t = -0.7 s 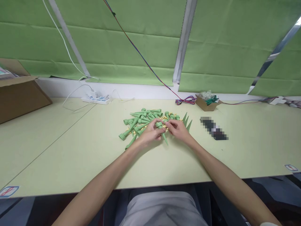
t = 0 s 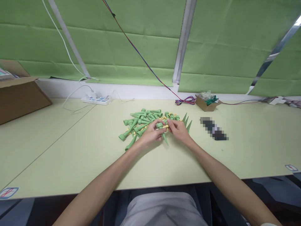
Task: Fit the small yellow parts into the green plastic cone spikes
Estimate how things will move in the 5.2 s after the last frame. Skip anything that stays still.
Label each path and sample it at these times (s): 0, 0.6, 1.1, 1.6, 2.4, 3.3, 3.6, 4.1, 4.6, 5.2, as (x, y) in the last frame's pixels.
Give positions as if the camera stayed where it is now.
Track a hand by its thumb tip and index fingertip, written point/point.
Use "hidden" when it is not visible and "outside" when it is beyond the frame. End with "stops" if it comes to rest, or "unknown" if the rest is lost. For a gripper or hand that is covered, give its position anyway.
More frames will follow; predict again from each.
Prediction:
left hand: (171, 129)/(164, 125) (169, 128)/(164, 125) (170, 130)/(165, 126) (169, 130)/(164, 126) (166, 129)/(163, 124) (167, 131)/(165, 126) (168, 130)/(164, 125) (166, 131)/(165, 126) (165, 132)/(166, 126) (167, 129)/(164, 124)

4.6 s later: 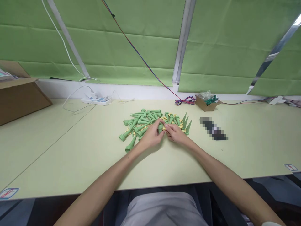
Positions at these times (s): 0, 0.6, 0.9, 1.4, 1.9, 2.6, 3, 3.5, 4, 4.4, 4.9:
green cone spike: (161, 130) (160, 132) (158, 127) (165, 126) (168, 112) (166, 116) stops
green cone spike: hidden hidden hidden hidden hidden hidden hidden (152, 117) (151, 116) (161, 125) (157, 130)
left hand: (165, 132)/(166, 126) (167, 129)/(164, 125) (159, 122)/(156, 122) (164, 125)/(164, 129) (168, 138)/(168, 141) (169, 140)/(169, 143) (169, 141)/(169, 144) (172, 148)/(168, 151) (174, 150)/(169, 152) (158, 119)/(156, 129) (159, 122)/(156, 126)

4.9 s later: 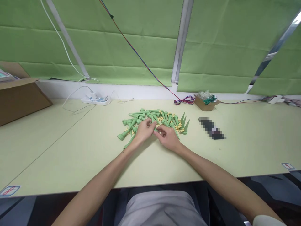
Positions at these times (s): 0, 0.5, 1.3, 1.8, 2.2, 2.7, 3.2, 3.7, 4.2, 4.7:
green cone spike: (156, 130) (156, 136) (155, 141) stops
left hand: (157, 121)/(154, 125) (160, 129)/(155, 133) (157, 133)/(159, 132) (155, 130)/(158, 131) (156, 129)/(159, 130) (156, 129)/(159, 130) (158, 128)/(160, 129) (161, 126)/(163, 129) stops
right hand: (154, 132)/(155, 134) (162, 125)/(160, 126) (163, 130)/(160, 128) (163, 130)/(160, 130) (163, 130)/(160, 130) (163, 131)/(162, 132) (163, 125)/(161, 128) (164, 121)/(161, 125) (164, 120)/(163, 125) (162, 120)/(165, 124)

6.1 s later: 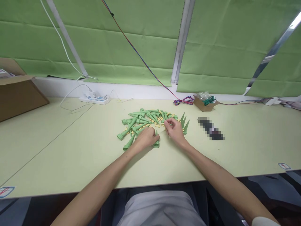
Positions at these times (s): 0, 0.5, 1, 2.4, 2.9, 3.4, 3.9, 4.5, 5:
green cone spike: (157, 139) (156, 129) (157, 129) (158, 130) (159, 127) (162, 125) (162, 124) (163, 130) (162, 125)
left hand: (156, 137)/(152, 139) (156, 122)/(154, 126) (156, 121)/(155, 125) (157, 122)/(156, 126) (160, 124)/(158, 128) (159, 127)/(164, 125) (161, 122)/(160, 123) (163, 128)/(161, 123) (157, 117)/(156, 125)
right hand: (163, 121)/(165, 124) (163, 122)/(164, 125) (161, 124)/(162, 127) (159, 125)/(164, 130) (160, 124)/(165, 130) (162, 122)/(167, 127) (163, 121)/(167, 127) (163, 122)/(168, 128) (165, 120)/(168, 125)

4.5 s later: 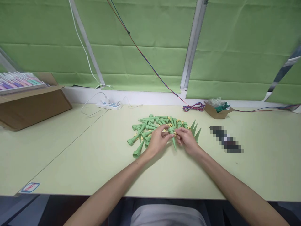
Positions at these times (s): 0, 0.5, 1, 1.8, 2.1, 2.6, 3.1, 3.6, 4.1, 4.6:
green cone spike: (173, 137) (172, 132) (171, 131) (173, 130) (174, 128) (176, 130) (176, 136) (172, 132) (173, 131) (172, 133)
left hand: (174, 134)/(171, 129) (167, 123)/(166, 131) (171, 124)/(172, 139) (172, 134)/(173, 134) (172, 129)/(170, 128) (176, 128)/(175, 139) (177, 133)/(173, 137) (173, 136)/(174, 128) (177, 137)/(174, 125) (174, 124)/(173, 139)

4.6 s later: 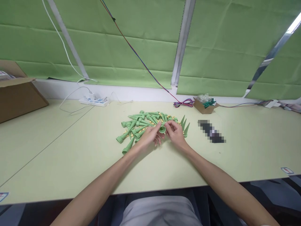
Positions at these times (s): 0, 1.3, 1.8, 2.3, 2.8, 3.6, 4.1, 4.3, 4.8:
left hand: (163, 121)/(163, 135) (162, 130)/(161, 124) (165, 124)/(163, 135) (167, 132)/(161, 130) (161, 131)/(160, 126) (166, 126)/(161, 133) (166, 129)/(160, 132) (164, 130)/(162, 131) (159, 121)/(159, 135)

